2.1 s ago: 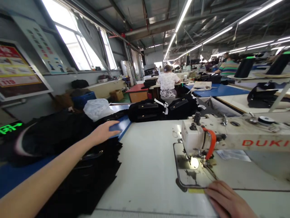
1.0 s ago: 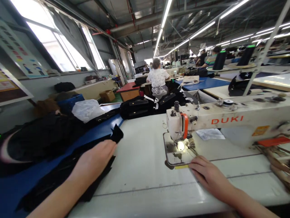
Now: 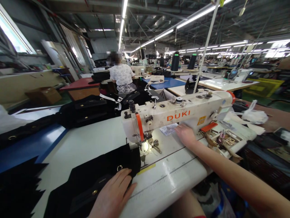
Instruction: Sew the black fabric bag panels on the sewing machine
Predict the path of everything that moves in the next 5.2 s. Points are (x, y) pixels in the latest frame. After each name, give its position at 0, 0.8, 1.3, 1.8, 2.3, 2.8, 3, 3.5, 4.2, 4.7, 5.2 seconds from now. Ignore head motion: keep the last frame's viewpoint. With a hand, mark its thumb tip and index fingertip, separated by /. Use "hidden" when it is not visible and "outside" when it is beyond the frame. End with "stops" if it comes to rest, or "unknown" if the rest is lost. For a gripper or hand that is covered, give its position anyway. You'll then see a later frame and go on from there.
black fabric bag panel: (93, 182) (91, 189) (91, 189) (91, 189) (95, 186) (94, 185) (95, 184) (96, 186) (104, 176) (104, 175) (103, 173)
white satin label: hidden (132, 175) (127, 166) (128, 162) (136, 160) (131, 159) (131, 159) (132, 159) (126, 154) (125, 154) (128, 155)
white satin label: hidden (140, 170) (159, 150) (174, 135) (177, 135) stops
left hand: (134, 185)/(133, 180) (135, 176)/(132, 171) (123, 167)/(121, 169) (123, 161)/(122, 163) (132, 166)/(137, 165) (133, 164)/(137, 165) (133, 164)/(138, 165) (136, 168)/(139, 162) (141, 162)/(143, 153) (141, 161)/(142, 152) (140, 156)/(140, 148)
right hand: (173, 132)/(173, 129) (141, 168)/(141, 165) (165, 146)/(164, 146) (173, 142)/(170, 135) (142, 181)/(138, 179) (143, 179)/(139, 177) (144, 180)/(139, 178) (143, 162)/(142, 161) (145, 154)/(146, 155) stops

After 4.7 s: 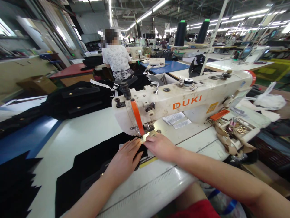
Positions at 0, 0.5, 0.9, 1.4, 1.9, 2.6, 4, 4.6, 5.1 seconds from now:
black fabric bag panel: (101, 170) (99, 167) (85, 187) (50, 193) (77, 92) (74, 98) stops
black fabric bag panel: (12, 185) (12, 185) (12, 185) (12, 185) outside outside (88, 179) (83, 187) (83, 187)
white satin label: (123, 146) (127, 148) (130, 149) hidden hidden hidden hidden hidden hidden
white satin label: (182, 124) (182, 124) (182, 124) (182, 124) (182, 124) (182, 124) (180, 126) (126, 170) (127, 161)
left hand: (142, 153)/(143, 143) (141, 148)/(141, 139) (134, 162)/(135, 147) (64, 179)/(78, 166) (88, 90)/(84, 83) outside (131, 177)/(136, 162) (133, 164)/(134, 157) (121, 164)/(126, 159)
right hand: (146, 146)/(146, 147) (146, 146)/(148, 147) (147, 151)/(146, 152) (147, 154)/(145, 157) (147, 151)/(147, 155) (146, 162)/(141, 165) (179, 127)/(180, 130) (132, 167)/(131, 169) (135, 154)/(135, 148)

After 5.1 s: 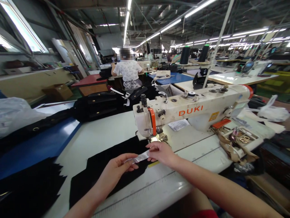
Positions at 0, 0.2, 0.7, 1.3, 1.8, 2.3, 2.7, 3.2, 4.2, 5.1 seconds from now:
black fabric bag panel: (106, 173) (106, 173) (109, 169) (111, 168) (111, 168) (111, 169) (115, 168) (115, 165) (113, 163) (73, 88)
white satin label: (140, 158) (137, 156) (143, 149) (141, 148) (147, 148) (147, 149) (147, 145) hidden hidden hidden
left hand: (135, 159)/(137, 157) (134, 158)/(136, 154) (141, 151)/(145, 151) (144, 152)/(148, 152) (145, 153)/(150, 152) (143, 155)/(148, 152) (147, 156)/(151, 148) (148, 153)/(152, 145) (146, 150)/(148, 143) (77, 90)/(76, 87)
right hand: (145, 154)/(144, 149) (144, 152)/(145, 148) (152, 148)/(148, 146) (153, 166)/(149, 165) (153, 166)/(150, 166) (153, 153)/(153, 153) (153, 150)/(153, 150) (153, 148)/(154, 148) (154, 149)/(156, 152) (155, 159)/(154, 164)

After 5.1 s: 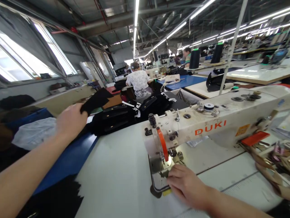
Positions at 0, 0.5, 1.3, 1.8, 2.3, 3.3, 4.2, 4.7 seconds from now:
black fabric bag panel: (91, 106) (112, 119) stops
black fabric bag panel: (52, 200) (52, 200) outside outside outside (124, 211) (121, 214) (124, 205)
white satin label: hidden hidden hidden hidden hidden (188, 166) (161, 178) (161, 171)
left hand: (92, 111)/(92, 107) (112, 133)/(110, 127) (24, 215)/outside (5, 208)/outside (135, 217)/(150, 200) (164, 199)/(163, 181) (157, 188)/(162, 180) (159, 176)/(163, 174)
right hand: (171, 184)/(170, 190) (171, 184)/(170, 191) (172, 188)/(168, 191) (172, 187)/(169, 191) (175, 182)/(172, 185) (189, 162)/(188, 164) (160, 174)/(160, 173) (171, 185)/(165, 183)

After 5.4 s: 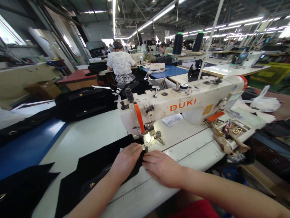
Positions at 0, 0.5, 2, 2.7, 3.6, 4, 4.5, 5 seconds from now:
black fabric bag panel: (100, 173) (99, 173) (104, 168) (103, 165) (39, 106) (63, 103) (82, 102) (82, 102)
black fabric bag panel: (19, 191) (19, 191) (19, 191) (19, 191) (19, 191) (19, 191) outside (29, 216)
white satin label: (137, 147) (137, 148) (125, 146) hidden hidden hidden hidden hidden
left hand: (138, 151)/(144, 151) (138, 153)/(143, 151) (141, 152)/(144, 144) (139, 149)/(141, 141) (31, 105)/(34, 103) unknown
right hand: (146, 171)/(142, 168) (146, 171)/(142, 169) (147, 147)/(148, 147) (148, 146)/(149, 148) (150, 158)/(147, 162) (149, 155)/(148, 160) (150, 158)/(146, 164) (149, 159)/(146, 163)

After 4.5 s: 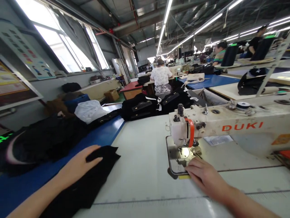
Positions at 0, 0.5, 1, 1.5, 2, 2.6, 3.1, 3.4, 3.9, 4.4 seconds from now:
black fabric bag panel: (86, 179) (116, 175) (141, 172) (147, 163) (147, 165) (146, 171) (146, 170) (145, 169) (146, 166) (146, 165)
white satin label: hidden hidden hidden (214, 137) (220, 136) (177, 173) (177, 163) (180, 160) (179, 157) (179, 157)
right hand: (190, 171)/(186, 175) (190, 172)/(186, 174) (209, 153)/(203, 152) (220, 139)/(219, 141) (224, 137)/(220, 138) (186, 169)/(180, 162) (176, 161)/(178, 160) (179, 156)/(179, 156) (184, 184)/(180, 180) (185, 183)/(180, 179)

